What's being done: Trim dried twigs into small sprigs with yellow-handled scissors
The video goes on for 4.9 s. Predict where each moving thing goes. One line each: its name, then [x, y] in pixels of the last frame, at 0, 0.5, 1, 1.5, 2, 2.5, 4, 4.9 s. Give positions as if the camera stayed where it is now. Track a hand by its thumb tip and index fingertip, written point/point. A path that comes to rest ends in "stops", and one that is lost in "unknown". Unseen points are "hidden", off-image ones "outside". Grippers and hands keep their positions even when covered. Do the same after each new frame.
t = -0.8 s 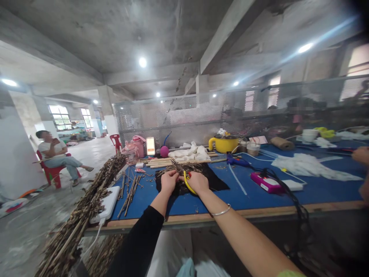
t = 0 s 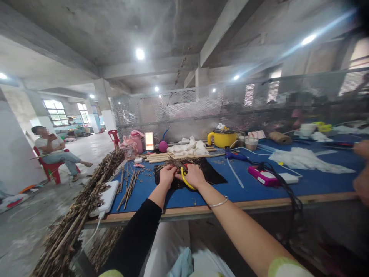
yellow-handled scissors: [183, 172] [183, 172] [183, 172] [183, 173] [183, 173] [184, 171] [182, 166] [201, 162]
right hand: [177, 176]/[187, 168] [177, 174]/[186, 171] [178, 172]/[186, 173] [177, 175]/[187, 170] [177, 173]/[186, 173] [179, 171]/[188, 173] [178, 168]/[184, 167] [196, 155]/[196, 161]

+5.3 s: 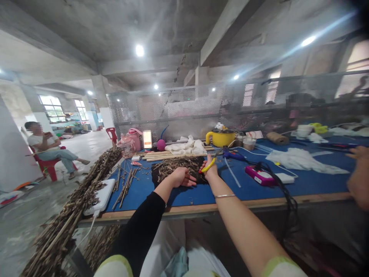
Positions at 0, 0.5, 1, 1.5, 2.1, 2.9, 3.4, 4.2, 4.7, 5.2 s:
yellow-handled scissors: [208, 165] [211, 163] [214, 160] [210, 161] [207, 160] [206, 161] [206, 160] [188, 163] [184, 152] [190, 157]
small dried twig: hidden hidden hidden hidden hidden hidden hidden [175, 160] [176, 151] [181, 162]
left hand: [190, 170]/[192, 174] [189, 164]/[193, 166] [198, 168]/[200, 168] [176, 156]/[178, 156] [165, 166]/[165, 170] [185, 176]/[183, 179] [192, 184]/[187, 188] [176, 160]/[176, 162] [177, 154]/[176, 156] [181, 164]/[182, 166]

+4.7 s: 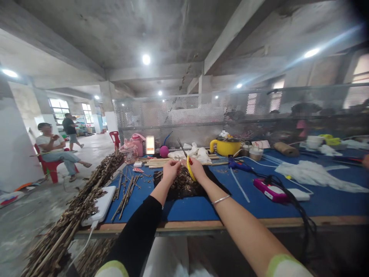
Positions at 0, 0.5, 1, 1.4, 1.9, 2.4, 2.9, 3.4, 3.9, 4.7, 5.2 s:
yellow-handled scissors: [188, 161] [195, 167] [191, 169] [185, 174] stops
small dried twig: [180, 160] [185, 172] [179, 167] stops
left hand: [181, 164]/[180, 165] [185, 174]/[186, 176] [180, 168]/[181, 171] [178, 168]/[179, 168] [180, 168]/[182, 167] [179, 167]/[181, 168] [177, 168]/[180, 170] [177, 167]/[180, 170] [176, 168]/[179, 172] [177, 166]/[179, 169] [177, 166]/[179, 168]
right hand: [183, 163]/[186, 165] [184, 168]/[188, 168] [183, 170]/[187, 171] [179, 180]/[183, 173] [178, 179]/[183, 171] [178, 178]/[186, 174] [178, 178]/[185, 176] [178, 179]/[185, 174] [178, 180]/[186, 177] [178, 177]/[184, 177] [178, 178]/[185, 174]

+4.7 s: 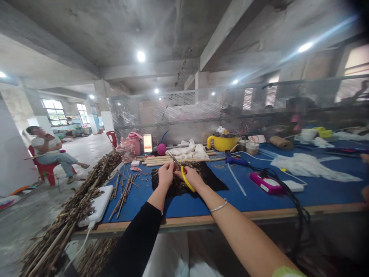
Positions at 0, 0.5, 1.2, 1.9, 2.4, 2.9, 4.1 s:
yellow-handled scissors: [182, 171] [182, 170] [182, 170] [181, 171] [181, 171] [181, 172] [190, 166]
right hand: [176, 174]/[182, 173] [176, 174]/[182, 170] [175, 173]/[181, 168] [175, 174]/[183, 172] [174, 174]/[181, 171] [174, 175]/[182, 174] [184, 164]/[188, 169]

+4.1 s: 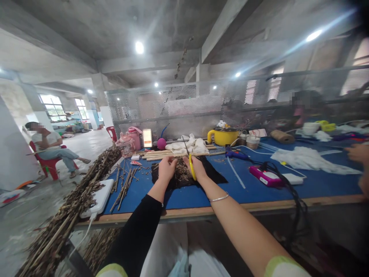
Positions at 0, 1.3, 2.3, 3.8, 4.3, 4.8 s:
yellow-handled scissors: [190, 160] [188, 160] [183, 164] stops
left hand: [176, 160]/[175, 158] [171, 159]/[171, 155] [177, 166]/[178, 159] [176, 164]/[178, 162] [177, 165]/[179, 165] [177, 164]/[179, 165]
right hand: [183, 158]/[187, 163] [181, 161]/[186, 164] [176, 166]/[183, 166] [176, 169]/[183, 165] stops

